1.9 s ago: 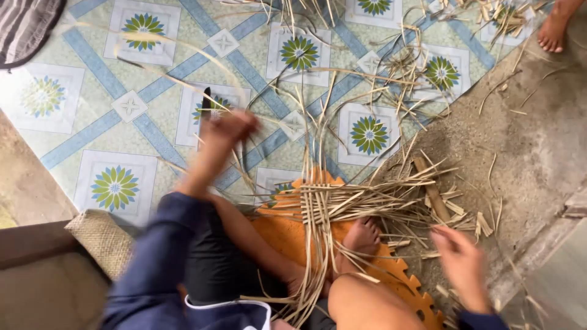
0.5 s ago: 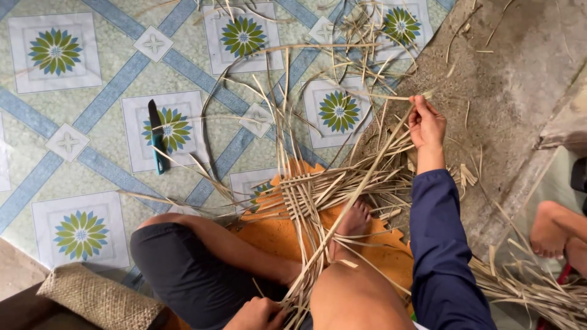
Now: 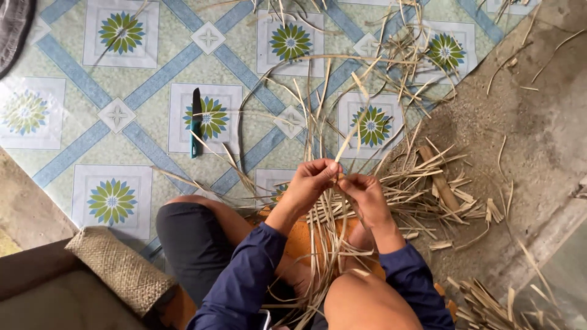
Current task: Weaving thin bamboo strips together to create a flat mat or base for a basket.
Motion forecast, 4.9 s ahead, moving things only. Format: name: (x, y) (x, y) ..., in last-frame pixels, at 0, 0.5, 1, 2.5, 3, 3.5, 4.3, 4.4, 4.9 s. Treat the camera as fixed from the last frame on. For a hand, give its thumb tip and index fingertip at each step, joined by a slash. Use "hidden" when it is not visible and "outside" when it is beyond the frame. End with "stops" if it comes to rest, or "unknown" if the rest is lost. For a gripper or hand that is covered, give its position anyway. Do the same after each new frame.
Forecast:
knife with teal handle: (195, 123) (195, 123) (195, 123) (195, 123) (195, 123) (189, 115) (316, 170) stops
long flat bamboo strip: (337, 163) (279, 153) (342, 167) (362, 188) (385, 178) (326, 153) (339, 145) stops
left hand: (335, 165)/(339, 168) (222, 64)/(231, 65) (342, 165)/(345, 169) (142, 159)/(145, 166) (264, 153)/(264, 137) (212, 133)/(192, 123) (313, 179)/(325, 189) stops
right hand: (336, 182)/(339, 182) (333, 236)/(338, 240) (355, 159)/(352, 163) unknown

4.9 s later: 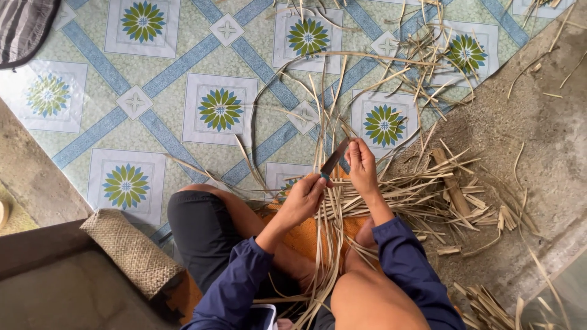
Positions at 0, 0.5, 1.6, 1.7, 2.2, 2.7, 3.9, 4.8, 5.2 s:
knife with teal handle: (328, 168) hidden (191, 134) stops
long flat bamboo strip: (349, 147) (333, 165) (360, 196) (359, 197) (350, 199) (371, 191) (358, 165) (365, 172) (373, 174)
thin bamboo offcut: hidden hidden hidden hidden (356, 180) (512, 165) (516, 192) stops
left hand: (321, 179)/(332, 189) (296, 165)/(302, 173) (356, 202)/(358, 200) (351, 206)/(352, 207) (343, 211)/(345, 212) (312, 230)/(309, 233) (145, 114)/(148, 116) (361, 171)/(355, 177) (357, 171)/(355, 180)
right hand: (353, 143)/(341, 147) (345, 163)/(340, 168) (366, 178)/(360, 178) (366, 178)/(361, 177) (361, 178)/(358, 175) (470, 162)/(467, 158) outside (359, 178)/(359, 166) (400, 164)/(402, 163)

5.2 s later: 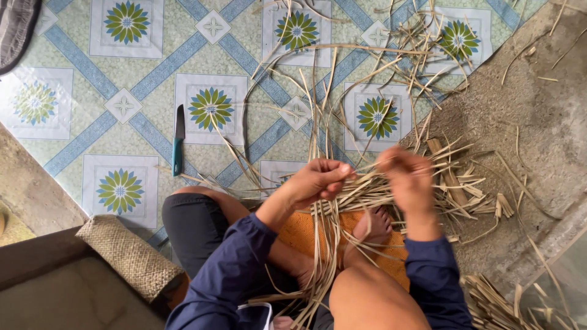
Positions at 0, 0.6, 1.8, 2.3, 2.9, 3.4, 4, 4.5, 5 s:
long flat bamboo strip: (363, 170) (384, 170) (317, 153) (319, 159) (327, 167) (281, 161) (322, 176) (323, 170) (322, 167)
partly woven bamboo mat: (328, 202) (328, 202) (328, 202) (328, 202) (328, 202) (328, 202) (328, 202) (320, 189) (321, 182)
left hand: (347, 167)/(346, 177) (271, 176)/(272, 164) (315, 146)/(314, 147) (316, 165)/(314, 150) (315, 167)/(315, 168) (235, 155)/(240, 159) (309, 173)/(315, 169) (320, 184)/(322, 178) (312, 187)/(312, 193)
right hand: (391, 158)/(392, 157) (534, 165)/(540, 159) (327, 169)/(330, 164) (327, 160)/(328, 161) (346, 164)/(344, 158) (322, 171)/(320, 169) (329, 183)/(331, 174) (330, 184)/(333, 178) (315, 197)/(334, 185)

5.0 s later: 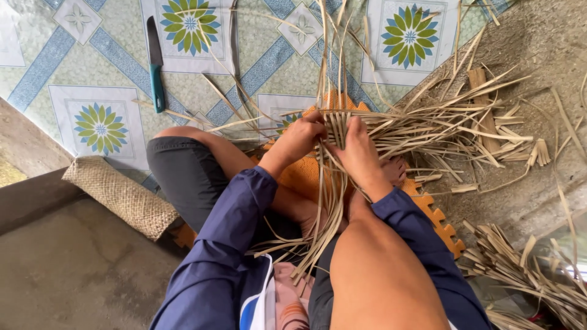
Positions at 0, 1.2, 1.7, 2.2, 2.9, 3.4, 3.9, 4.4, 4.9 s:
long flat bamboo strip: (338, 112) (338, 112) (338, 112) (338, 112) (338, 112) (338, 112) (338, 112) (324, 99) (330, 93)
left hand: (323, 133)/(323, 141) (329, 140)/(333, 135) (356, 150)/(345, 139) (336, 115)/(339, 125) (329, 107)/(337, 115) (333, 126)/(341, 128) (358, 174)/(339, 156) (301, 100)/(301, 93) (318, 98)/(318, 96)
right hand: (325, 145)/(349, 131) (341, 136)/(342, 136) (345, 124)/(341, 132) (358, 130)/(341, 129) (349, 138)/(332, 154) (356, 133)/(351, 134) (378, 130)/(385, 106) (353, 111)/(344, 104) (347, 98)/(347, 95)

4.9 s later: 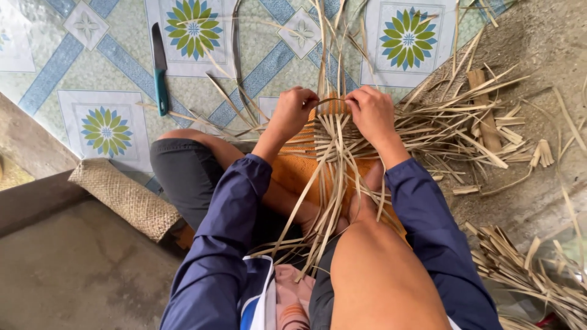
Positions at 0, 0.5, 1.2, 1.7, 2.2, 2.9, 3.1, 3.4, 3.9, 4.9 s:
left hand: (318, 104)/(318, 102) (320, 110)/(321, 106) (316, 110)/(320, 113) (315, 111)/(322, 112) (328, 97)/(326, 81) (331, 99)/(329, 89) (329, 106)/(330, 103) (327, 107)/(329, 107) (327, 114)/(327, 116) (318, 120)/(328, 112)
right hand: (348, 103)/(347, 100) (343, 102)/(340, 99) (343, 108)/(338, 108) (340, 116)/(334, 110) (337, 109)/(334, 110) (333, 110)/(334, 106) (331, 111)/(334, 108) (332, 113)/(335, 109) (336, 108)/(336, 105) (330, 116)/(330, 110)

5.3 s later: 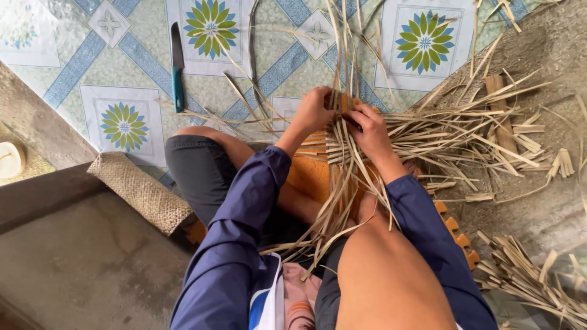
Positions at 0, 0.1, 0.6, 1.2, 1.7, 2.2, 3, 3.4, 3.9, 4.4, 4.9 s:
left hand: (339, 117)/(334, 95) (338, 117)/(337, 99) (337, 118)/(336, 117) (337, 120)/(338, 121) (335, 109)/(334, 100) (339, 108)/(338, 104) (336, 116)/(329, 115) (340, 113)/(334, 108) (335, 119)/(336, 116) (335, 121)/(335, 118) (337, 118)/(334, 111)

